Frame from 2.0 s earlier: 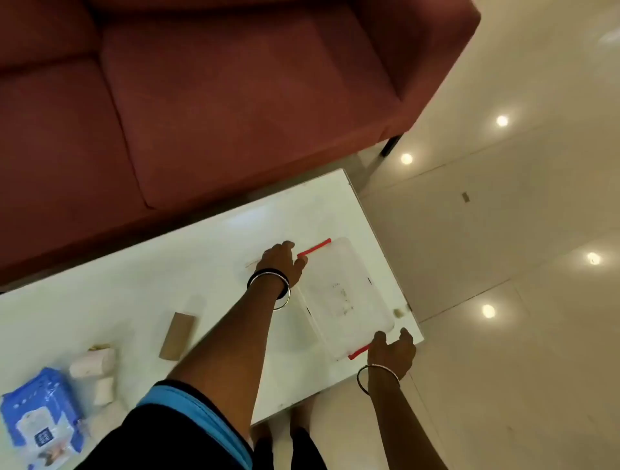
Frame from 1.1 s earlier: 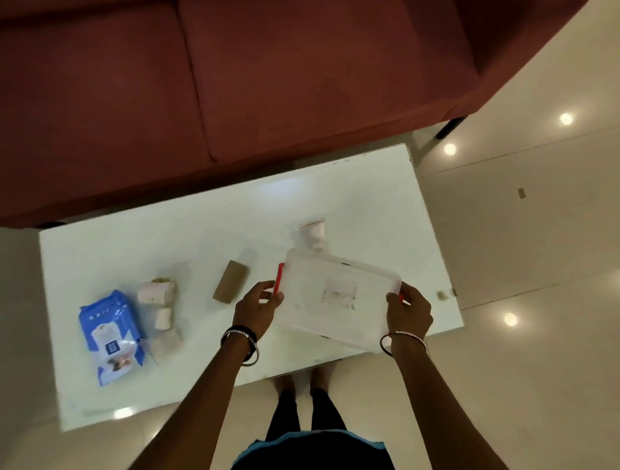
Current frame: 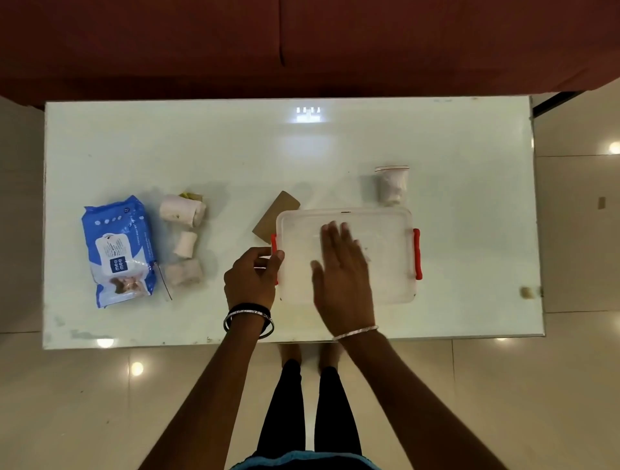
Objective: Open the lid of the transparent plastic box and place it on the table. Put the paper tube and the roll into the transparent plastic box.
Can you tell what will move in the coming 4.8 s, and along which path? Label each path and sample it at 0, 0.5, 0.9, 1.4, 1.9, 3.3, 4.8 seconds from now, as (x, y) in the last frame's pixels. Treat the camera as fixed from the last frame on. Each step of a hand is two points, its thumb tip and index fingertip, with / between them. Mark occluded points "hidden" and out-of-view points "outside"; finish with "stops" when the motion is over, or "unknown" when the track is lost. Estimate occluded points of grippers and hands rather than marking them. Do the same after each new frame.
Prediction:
transparent plastic lid: (346, 256) (346, 255) (342, 255) (343, 257) (343, 255) (396, 253) (457, 228)
left hand: (278, 247)/(272, 251) (264, 251)/(270, 256) (265, 252)/(268, 251) (265, 256)/(274, 257) (270, 259)/(278, 257) (271, 256)/(279, 252) (281, 248)/(277, 247)
right hand: (319, 262)/(332, 228) (302, 277)/(316, 244) (397, 258)/(412, 244) (430, 250)/(412, 262) (395, 244)/(400, 234) (310, 296)/(326, 235) (464, 300)/(457, 296)

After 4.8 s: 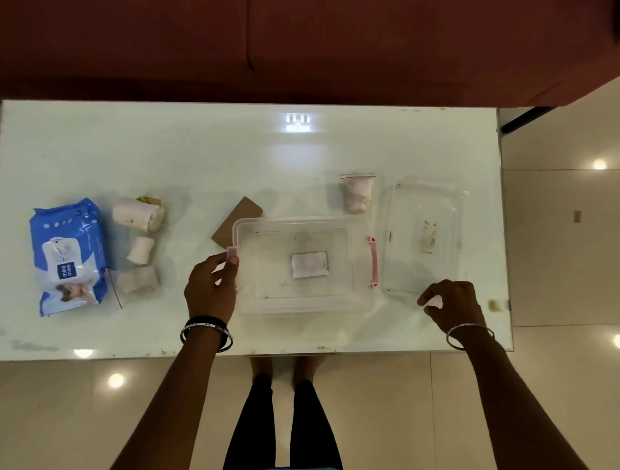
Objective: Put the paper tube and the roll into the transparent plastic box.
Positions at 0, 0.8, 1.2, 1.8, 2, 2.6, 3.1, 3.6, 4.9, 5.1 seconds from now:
brown paper tube: (236, 222) (239, 219) (232, 218) (198, 243) (212, 250) (281, 277) (276, 283) stops
small zip bag with white gauze: (357, 193) (355, 187) (346, 190) (269, 244) (269, 246) (262, 245) stops
small zip bag with white gauze: (136, 281) (136, 281) (136, 281) (136, 281) (136, 281) (136, 281) (136, 281) (136, 281) (143, 285) (153, 274)
large white bandage roll: (139, 214) (139, 214) (139, 214) (139, 214) (139, 214) (139, 214) (139, 214) (139, 214) (161, 220) (200, 225)
left hand: (233, 255)/(232, 254) (234, 236)/(227, 215) (236, 232)/(222, 221) (205, 255)/(193, 245) (215, 265)/(205, 249) (265, 277)/(260, 256) (236, 280)/(229, 268) (166, 277)/(167, 273) (130, 279)/(130, 289) (135, 267)/(143, 269)
right hand: (429, 312)/(422, 309) (342, 196)/(367, 195) (328, 200)/(358, 197) (260, 252)/(281, 251) (258, 258)/(282, 254) (300, 273)/(307, 274) (291, 273)/(308, 276) (247, 239)/(247, 238) (148, 230)/(174, 210) (186, 238)/(218, 218)

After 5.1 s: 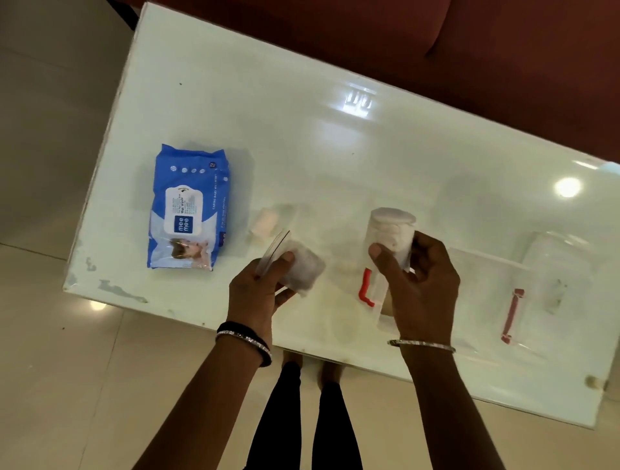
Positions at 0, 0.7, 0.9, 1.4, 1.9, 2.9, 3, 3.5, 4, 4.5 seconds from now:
small zip bag with white gauze: (298, 266) (404, 290) (423, 298) (465, 305) (458, 283) stops
large white bandage roll: (389, 235) (431, 273) stops
small white bandage roll: (264, 223) (264, 223) (264, 223) (264, 223) (264, 223) (271, 227) (285, 226) (385, 255) (489, 299) (477, 285)
left hand: (290, 255)/(287, 256) (416, 286)/(396, 275) (434, 294)/(413, 288) (461, 301)/(447, 285) (392, 279)/(402, 273) (276, 233)/(264, 223) (290, 234)/(277, 225) (376, 268)/(373, 259) (363, 260)/(365, 259) (358, 265)/(358, 261)
right hand: (375, 247)/(404, 231) (416, 266)/(431, 271) (429, 271)/(438, 272) (464, 317)/(473, 312) (476, 299)/(468, 287) (357, 258)/(349, 251) (345, 254)/(342, 245) (390, 261)/(386, 252) (490, 298)/(502, 297) (481, 291)/(484, 290)

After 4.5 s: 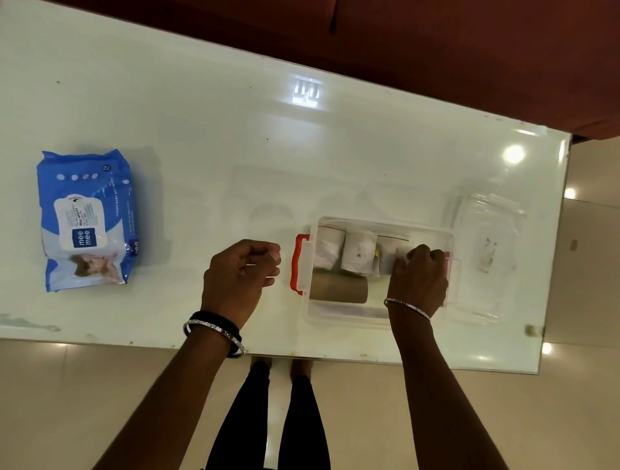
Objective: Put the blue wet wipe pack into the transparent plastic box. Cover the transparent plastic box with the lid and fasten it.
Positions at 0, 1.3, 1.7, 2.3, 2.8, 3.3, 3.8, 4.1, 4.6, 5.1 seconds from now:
small white bandage roll: (405, 255) hidden (340, 265) hidden hidden hidden hidden hidden hidden hidden
blue wet wipe pack: (87, 221) (88, 222) (117, 246) (261, 263) (391, 279) (371, 267) (364, 267) (372, 269) stops
left hand: (275, 253)/(276, 250) (80, 251)/(80, 254) (85, 273)/(83, 267) (224, 285)/(214, 261) (350, 269)/(332, 263) (338, 289)/(343, 239) (335, 280)/(336, 237) (359, 279)/(359, 253) (492, 227)/(493, 215) (494, 209)/(493, 181)
right hand: (412, 261)/(415, 259) (88, 189)/(111, 156) (153, 222)/(173, 217) (314, 282)/(325, 256) (433, 305)/(439, 289) (414, 281)/(418, 268) (383, 286)/(399, 250) (430, 277)/(429, 263) (500, 322)/(509, 319) (481, 310)/(487, 316)

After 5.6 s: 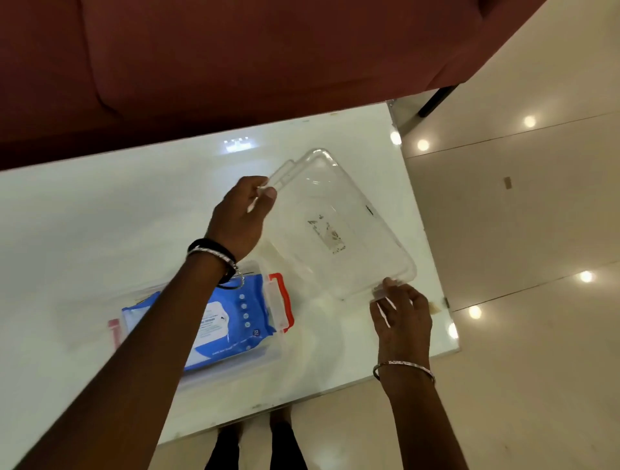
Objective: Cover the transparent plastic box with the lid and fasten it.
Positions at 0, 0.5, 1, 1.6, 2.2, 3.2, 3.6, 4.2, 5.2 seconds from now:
transparent plastic box with red latches: (201, 327) (201, 327) (201, 327) (201, 330) (205, 330) (199, 328) (194, 328) (110, 297) (123, 283)
transparent plastic lid: (334, 228) (224, 290) (189, 323) (200, 326) (205, 325) (198, 325) (193, 327) (109, 294) (122, 280)
blue wet wipe pack: (201, 323) (201, 323) (201, 323) (201, 323) (201, 323) (201, 323) (194, 326) (116, 297) (127, 282)
left hand: (270, 188)/(269, 181) (132, 305)/(113, 290) (106, 354)/(88, 311) (123, 357)/(115, 340) (122, 353)/(125, 338) (113, 351)/(100, 336) (109, 351)/(101, 334) (15, 317)/outside (36, 315)/(2, 280)
right hand: (386, 283)/(393, 282) (301, 290)/(323, 263) (258, 321)/(279, 298) (268, 312)/(289, 291) (266, 316)/(269, 311) (260, 317)/(281, 300) (261, 315)/(289, 293) (187, 284)/(215, 263) (195, 269)/(217, 253)

